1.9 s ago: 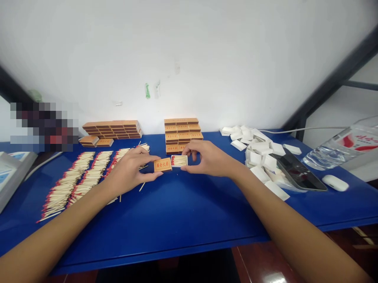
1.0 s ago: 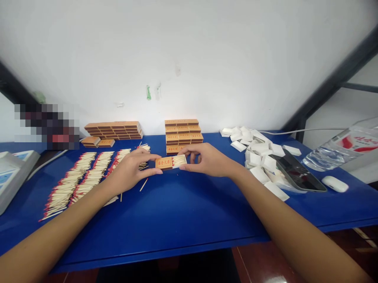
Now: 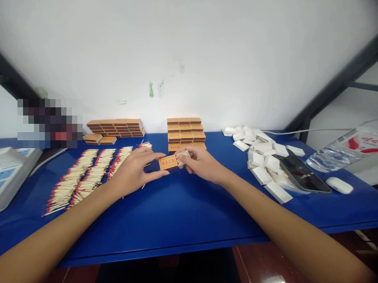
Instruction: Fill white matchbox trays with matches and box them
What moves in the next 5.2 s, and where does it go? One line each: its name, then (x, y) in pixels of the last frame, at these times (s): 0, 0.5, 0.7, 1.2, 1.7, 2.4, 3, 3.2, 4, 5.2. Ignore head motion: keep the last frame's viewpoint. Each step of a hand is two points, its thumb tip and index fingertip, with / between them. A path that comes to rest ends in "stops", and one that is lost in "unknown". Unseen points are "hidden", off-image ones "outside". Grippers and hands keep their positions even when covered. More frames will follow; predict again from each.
orange matchbox sleeve: (168, 163) (169, 163) (169, 164) (170, 163) (175, 160) (173, 155) stops
left hand: (167, 172)/(166, 157) (170, 174)/(169, 158) (170, 175)/(168, 158) (169, 171)/(166, 153) (166, 166)/(162, 155) (133, 150)/(131, 151) (129, 129)/(126, 118) (134, 125)/(134, 116) (134, 148)/(134, 147) (137, 152)/(137, 151)
right hand: (176, 156)/(175, 158) (175, 151)/(169, 151) (171, 154)/(170, 146) (171, 167)/(167, 155) (175, 166)/(172, 155) (173, 161)/(169, 157) (171, 162)/(169, 165) (172, 161)/(169, 163) (235, 146)/(240, 138) (224, 137)/(224, 136)

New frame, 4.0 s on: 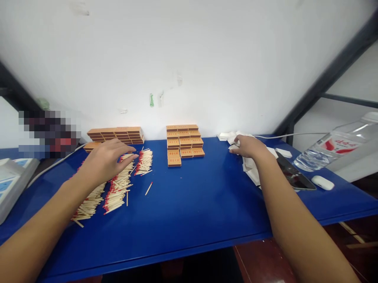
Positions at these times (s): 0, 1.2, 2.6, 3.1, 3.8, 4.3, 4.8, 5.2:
white matchbox tray: (223, 137) (219, 139) (210, 158) (207, 159) (146, 170) (126, 157) (129, 163) (128, 162)
small bunch of red-tipped matches: (149, 189) (149, 189) (149, 189) (149, 189) (149, 189) (150, 186) (150, 176) (143, 178)
left hand: (137, 155)/(137, 154) (141, 159)/(139, 158) (151, 169)/(150, 163) (149, 168)/(149, 165) (151, 176)/(152, 163) (128, 162)/(130, 153) (131, 167)/(134, 158) (131, 166)/(133, 157)
right hand: (230, 150)/(234, 143) (220, 142)/(220, 141) (209, 162)/(215, 153) (207, 165)/(216, 160) (153, 174)/(156, 166) (149, 192)/(158, 191) (157, 179)/(160, 182) (151, 179)/(152, 182)

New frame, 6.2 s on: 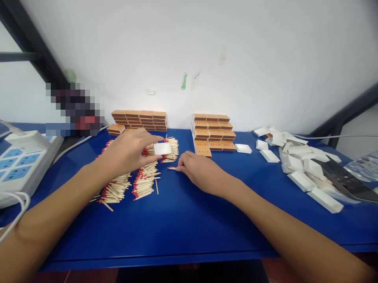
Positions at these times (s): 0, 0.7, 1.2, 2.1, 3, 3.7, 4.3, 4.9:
white matchbox tray: (162, 149) (162, 148) (162, 149) (172, 161) (163, 148) (162, 148) (162, 151) (171, 160)
small bunch of red-tipped matches: (172, 168) (163, 180) (169, 174) (172, 167) hidden hidden hidden hidden
left hand: (160, 155)/(163, 140) (160, 154)/(163, 140) (161, 155)/(164, 141) (170, 168)/(177, 153) (160, 153)/(163, 138) (160, 154)/(162, 138) (159, 155)/(163, 139) (168, 165)/(173, 148)
right hand: (180, 167)/(181, 170) (161, 183)/(167, 182) (174, 174)/(179, 178) (176, 164)/(179, 166) (173, 164)/(172, 164) (174, 165)/(175, 166) (177, 161)/(178, 163) (176, 157)/(178, 158)

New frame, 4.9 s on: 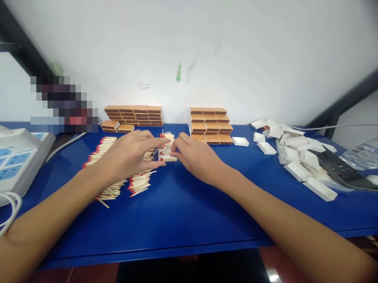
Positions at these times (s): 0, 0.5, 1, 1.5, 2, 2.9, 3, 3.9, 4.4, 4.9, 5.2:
white matchbox tray: (167, 155) (158, 144) (154, 139) (156, 140) (163, 150) (168, 155) (167, 155) (155, 135) (156, 138) stops
small bunch of red-tipped matches: hidden hidden (162, 155) (163, 157) (170, 145) (168, 155) hidden hidden hidden hidden hidden
left hand: (164, 160)/(168, 142) (158, 149)/(160, 131) (153, 144)/(156, 127) (154, 146)/(157, 128) (161, 156)/(165, 137) (167, 161)/(170, 142) (167, 162)/(169, 140) (156, 142)/(154, 123) (156, 144)/(157, 126) stops
right hand: (172, 152)/(175, 153) (175, 146)/(176, 150) (170, 155)/(169, 157) (170, 155)/(169, 158) (177, 143)/(178, 145) (172, 151)/(173, 154) (175, 153)/(177, 155) (170, 154)/(170, 155) stops

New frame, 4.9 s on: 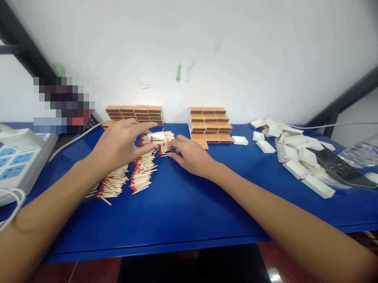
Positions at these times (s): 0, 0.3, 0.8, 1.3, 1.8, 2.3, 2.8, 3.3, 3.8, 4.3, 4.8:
white matchbox tray: (157, 138) (156, 138) (157, 138) (157, 138) (157, 139) (157, 139) (159, 141) (159, 144) (168, 153) (169, 154) (160, 141)
small bunch of red-tipped matches: (165, 153) (165, 154) (165, 153) (165, 157) (165, 157) (165, 158) (167, 161) (173, 149) (171, 150) (170, 155) hidden
left hand: (157, 143)/(157, 126) (157, 144)/(157, 126) (158, 144)/(158, 126) (157, 144)/(157, 126) (157, 144)/(157, 126) (157, 144)/(158, 126) (158, 147)/(158, 128) (159, 149)/(159, 130) (166, 159)/(169, 139) (167, 160)/(172, 141) (162, 147)/(161, 126)
right hand: (171, 153)/(169, 153) (171, 152)/(170, 154) (171, 153)/(171, 154) (172, 156)/(171, 155) (173, 157)/(172, 155) (172, 158)/(173, 160) (173, 159)/(175, 160) (180, 147)/(181, 150) (178, 147)/(179, 148) (176, 152)/(175, 154) (172, 157)/(179, 160)

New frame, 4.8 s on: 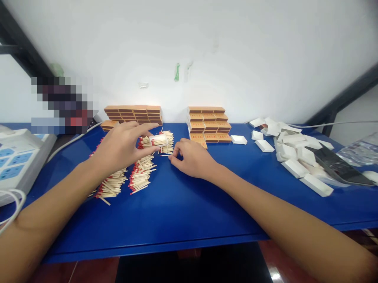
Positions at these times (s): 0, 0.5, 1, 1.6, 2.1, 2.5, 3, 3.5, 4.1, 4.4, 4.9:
white matchbox tray: (159, 141) (159, 140) (159, 141) (159, 141) (159, 141) (158, 141) (160, 145) (170, 155) (170, 156) (162, 143) (157, 138)
left hand: (160, 147)/(160, 125) (159, 147)/(159, 125) (160, 147)/(159, 126) (159, 147)/(158, 126) (160, 147)/(159, 126) (160, 148)/(159, 127) (161, 150)/(160, 130) (168, 160)/(171, 140) (169, 162)/(172, 140) (164, 150)/(164, 129) (160, 143)/(157, 124)
right hand: (171, 157)/(177, 160) (179, 155)/(177, 157) (170, 157)/(172, 158) (179, 154)/(182, 156) (171, 159)/(174, 160) (173, 161)/(175, 162) (173, 152)/(179, 158) (175, 149)/(176, 151) (176, 151)/(176, 156) (180, 138)/(180, 141) (174, 150)/(172, 153)

